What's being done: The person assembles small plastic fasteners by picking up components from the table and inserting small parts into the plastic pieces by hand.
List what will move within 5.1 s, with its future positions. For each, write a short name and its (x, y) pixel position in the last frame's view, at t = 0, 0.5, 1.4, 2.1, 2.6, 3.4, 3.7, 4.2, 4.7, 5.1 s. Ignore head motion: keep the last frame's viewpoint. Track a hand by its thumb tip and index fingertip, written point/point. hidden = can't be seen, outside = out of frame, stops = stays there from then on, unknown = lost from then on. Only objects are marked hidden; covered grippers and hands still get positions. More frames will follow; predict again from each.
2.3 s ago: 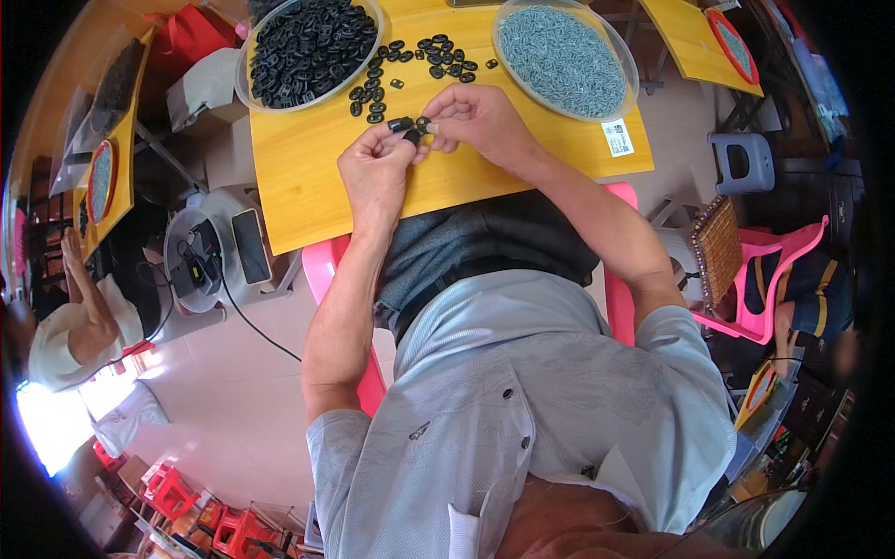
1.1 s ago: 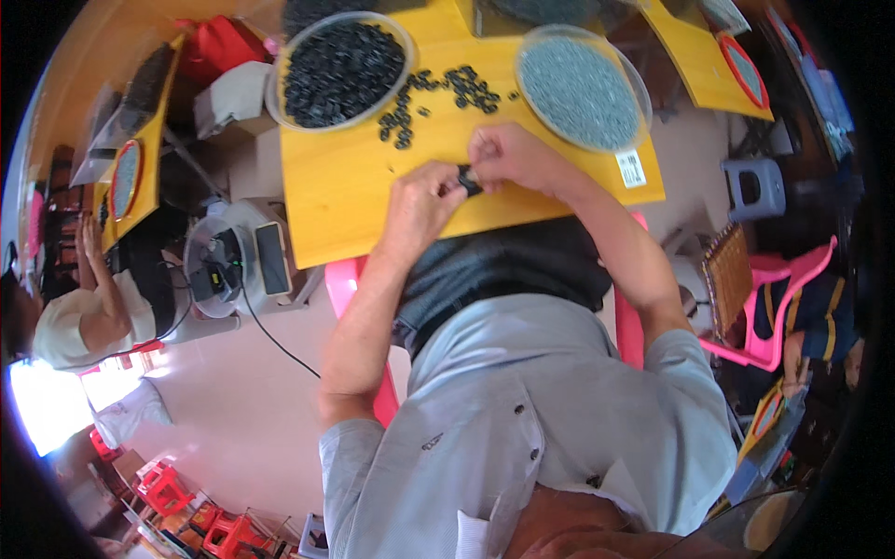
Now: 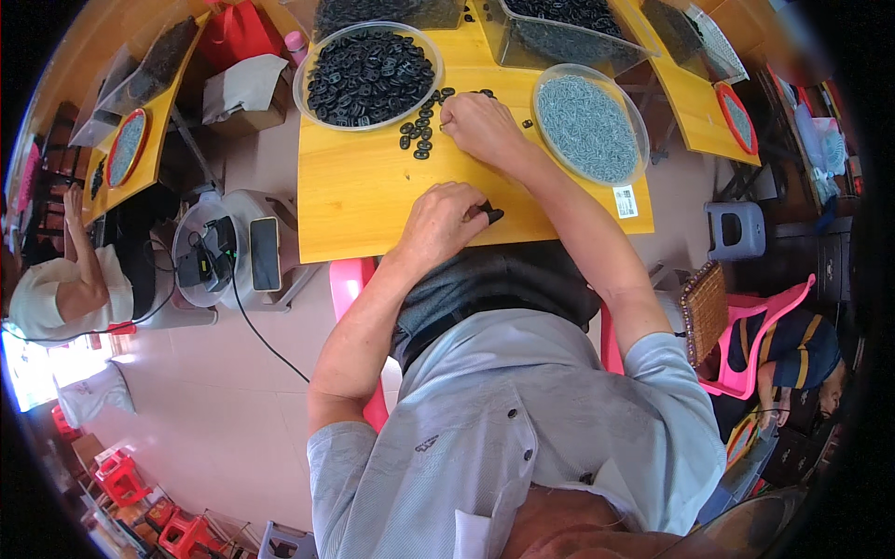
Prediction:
small metal spring: hidden hidden hidden (584, 140) (504, 167) (483, 177) stops
left hand: (481, 218)/(478, 206) (455, 178)/(460, 171) (455, 188)/(458, 175) (458, 186)/(458, 174) (465, 188)/(466, 174) stops
right hand: (453, 122)/(454, 121) (474, 175)/(475, 165) (601, 147)/(598, 145) (589, 137)/(587, 138) (509, 167)/(509, 163) (494, 180)/(492, 172) (491, 179)/(489, 175) (490, 178)/(490, 179) (496, 173)/(492, 167) (492, 180)/(491, 177)

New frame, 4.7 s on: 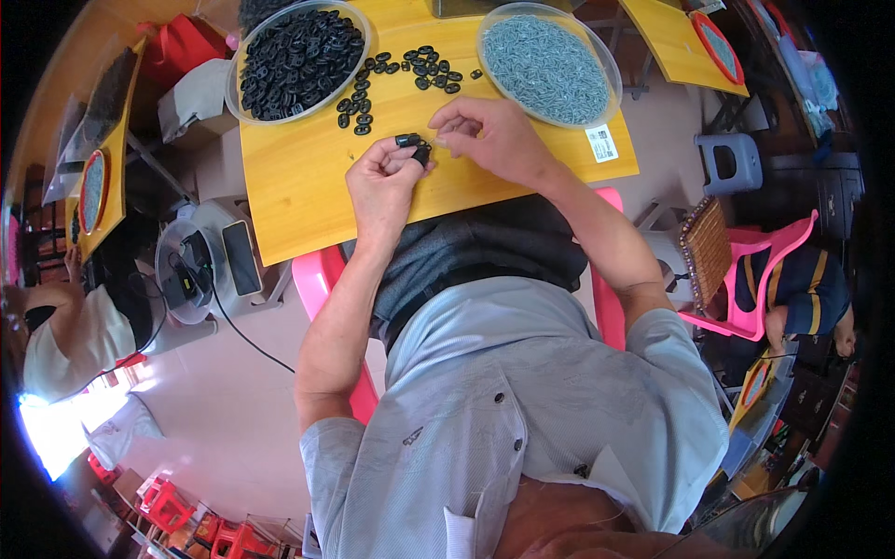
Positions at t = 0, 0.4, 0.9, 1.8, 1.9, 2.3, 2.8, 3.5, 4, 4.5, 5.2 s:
small black plastic insert: (424, 145) (425, 146) (406, 138) (408, 140) (408, 139) (418, 139) (414, 139) (418, 142) (416, 144) hidden hidden
black oval plastic shell: (452, 88) (452, 88) (449, 87) (448, 121) (444, 126) (430, 136) (431, 127) (422, 135) (419, 135) (430, 146) (427, 156)
left hand: (416, 158)/(416, 142) (420, 157)/(418, 145) (398, 153)/(396, 137) (401, 153)/(397, 136) (402, 151)/(398, 134) (413, 149)/(407, 135) (408, 151)/(402, 137) (411, 150)/(409, 137) (409, 150)/(407, 136) (420, 159)/(417, 137) (423, 170)/(416, 156)
right hand: (444, 135)/(440, 129) (441, 143)/(441, 139) (453, 93)/(455, 87) (452, 119)/(454, 111) (451, 124)/(454, 115) (440, 140)/(435, 132) (440, 128)/(431, 120) (435, 135)/(425, 128) (432, 135)/(427, 132) (442, 136)/(437, 131) (437, 153)/(439, 146)

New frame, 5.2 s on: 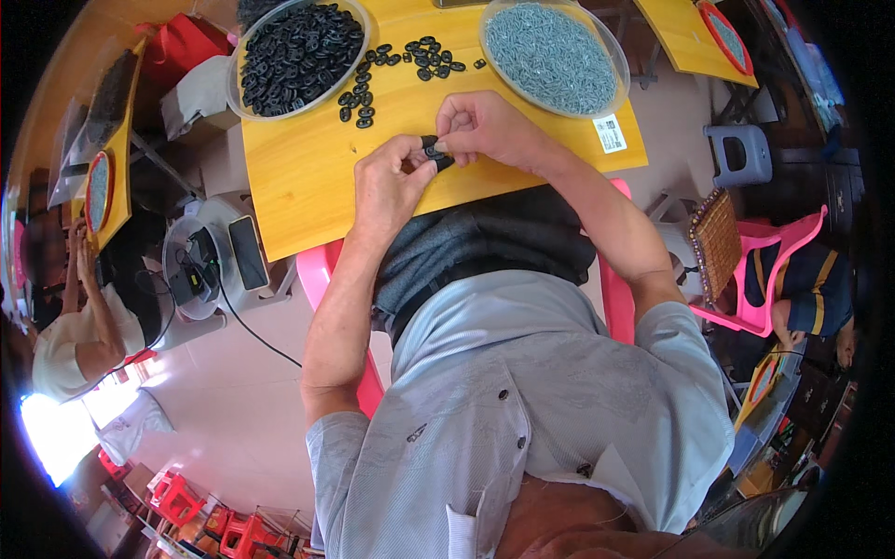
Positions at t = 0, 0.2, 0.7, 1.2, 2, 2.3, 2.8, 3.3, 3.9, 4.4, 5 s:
small black plastic insert: (480, 63) (480, 63) (480, 63) (480, 63) hidden hidden hidden (428, 121) (418, 129) (417, 137) (413, 138)
black oval plastic shell: (442, 71) (442, 71) (442, 71) (442, 71) (442, 71) (419, 85) stops
left hand: (430, 165)/(423, 151) (430, 165)/(424, 157) (438, 153)/(424, 138) (429, 158)/(426, 148) (398, 142)/(397, 136) (391, 141)/(389, 135) (399, 142)/(396, 130) (421, 147)/(415, 135) (409, 142)/(410, 134) (401, 150)/(401, 138) (396, 152)/(396, 139)
right hand: (443, 147)/(446, 140) (446, 152)/(449, 144) (386, 47)/(386, 40) outside (432, 117)/(458, 59) (440, 119)/(444, 75) (462, 98)/(459, 91) (436, 116)/(431, 115) (427, 133)/(424, 125) (434, 136)/(433, 131) (561, 80)/(557, 73)

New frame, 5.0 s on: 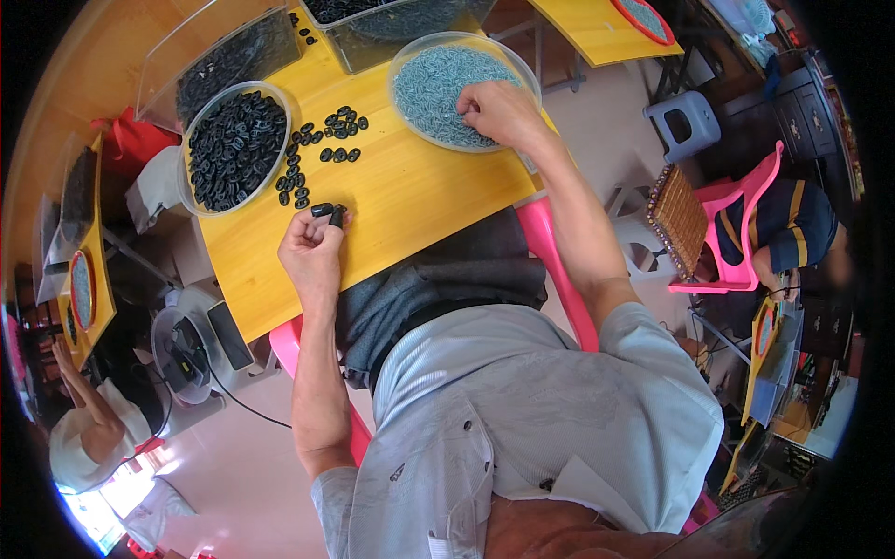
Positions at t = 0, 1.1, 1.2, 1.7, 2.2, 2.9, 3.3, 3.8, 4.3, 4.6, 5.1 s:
small metal spring: hidden hidden hidden hidden (412, 117) (351, 204) (356, 203) (362, 206) (363, 206) (364, 207) hidden
left hand: (333, 223)/(330, 211) (337, 222)/(333, 208) (337, 221)/(333, 207) (339, 220)/(335, 206) (338, 224)/(337, 209) (345, 218)/(344, 208) (348, 218)/(344, 207) (354, 219)/(350, 206) (356, 220)/(352, 207) (358, 220)/(355, 209) (347, 218)/(345, 206)
right hand: (472, 112)/(468, 106) (469, 108)/(468, 104) (468, 105)/(466, 103) (465, 112)/(465, 105) (422, 122)/(417, 121) (361, 204)/(352, 203) (365, 203)/(361, 200) (372, 203)/(367, 196) (374, 203)/(369, 193) (372, 204)/(371, 197) (369, 166)/(368, 159)

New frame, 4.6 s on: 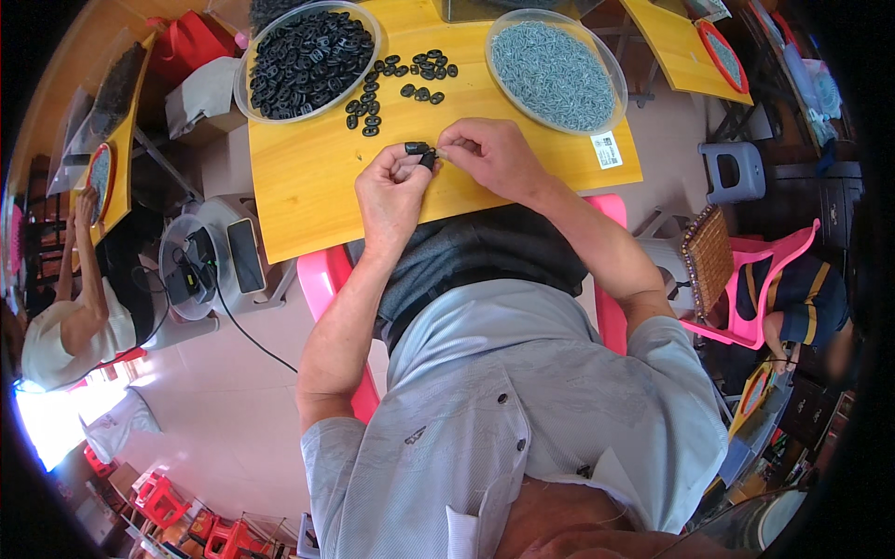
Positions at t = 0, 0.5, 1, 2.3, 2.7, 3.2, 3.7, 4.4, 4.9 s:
black oval plastic shell: (436, 98) (436, 98) (448, 115) (437, 132) (436, 130) (429, 136) (429, 137) (440, 159) (442, 163)
left hand: (424, 164)/(424, 151) (414, 158)/(415, 145) (412, 155)/(411, 139) (412, 151)/(409, 139) (413, 149)/(411, 139) (416, 151)/(414, 140) (419, 151)/(416, 141) (436, 173)/(432, 150) (435, 173)/(428, 166)
right hand: (447, 151)/(446, 143) (453, 112)/(453, 106) (455, 115)/(456, 110) (445, 131)/(431, 124) (447, 132)/(432, 124) (440, 138)/(429, 131) (441, 138)/(431, 134) (449, 150)/(446, 141) (448, 158)/(451, 149)

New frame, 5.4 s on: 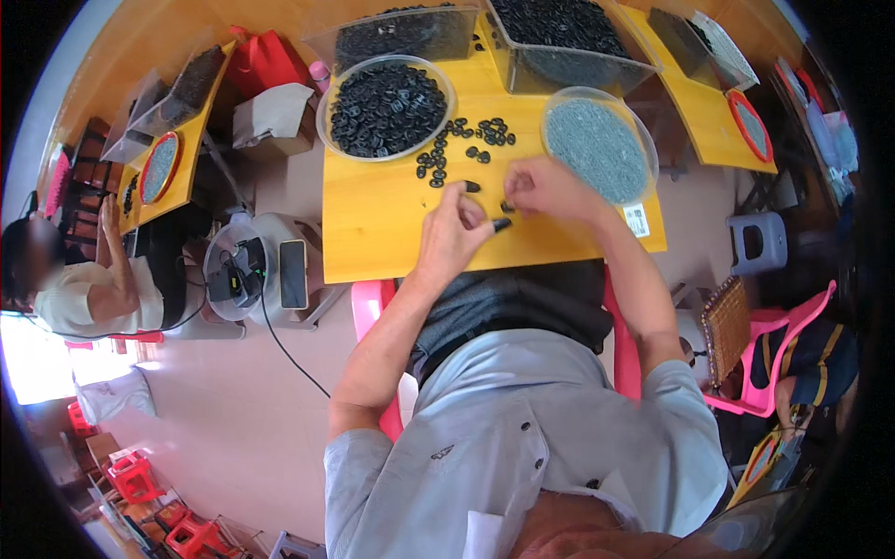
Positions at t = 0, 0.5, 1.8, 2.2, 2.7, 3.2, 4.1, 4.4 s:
black oval plastic shell: (484, 157) (480, 156) (488, 208) stops
small metal spring: hidden hidden hidden hidden hidden hidden (583, 148) (495, 212)
left hand: (487, 217)/(473, 198) (479, 216)/(474, 211) (471, 208)/(473, 200) (474, 204)/(477, 196) (464, 204)/(467, 197) (457, 203)/(463, 191) (455, 202)/(461, 192) (464, 201)/(467, 188)
right hand: (507, 197)/(511, 194) (488, 148)/(486, 137) (494, 198)/(492, 192) (494, 197)/(489, 198) (488, 203)/(487, 197) (557, 156)/(558, 150) (591, 149)/(595, 147) (507, 214)/(506, 207)

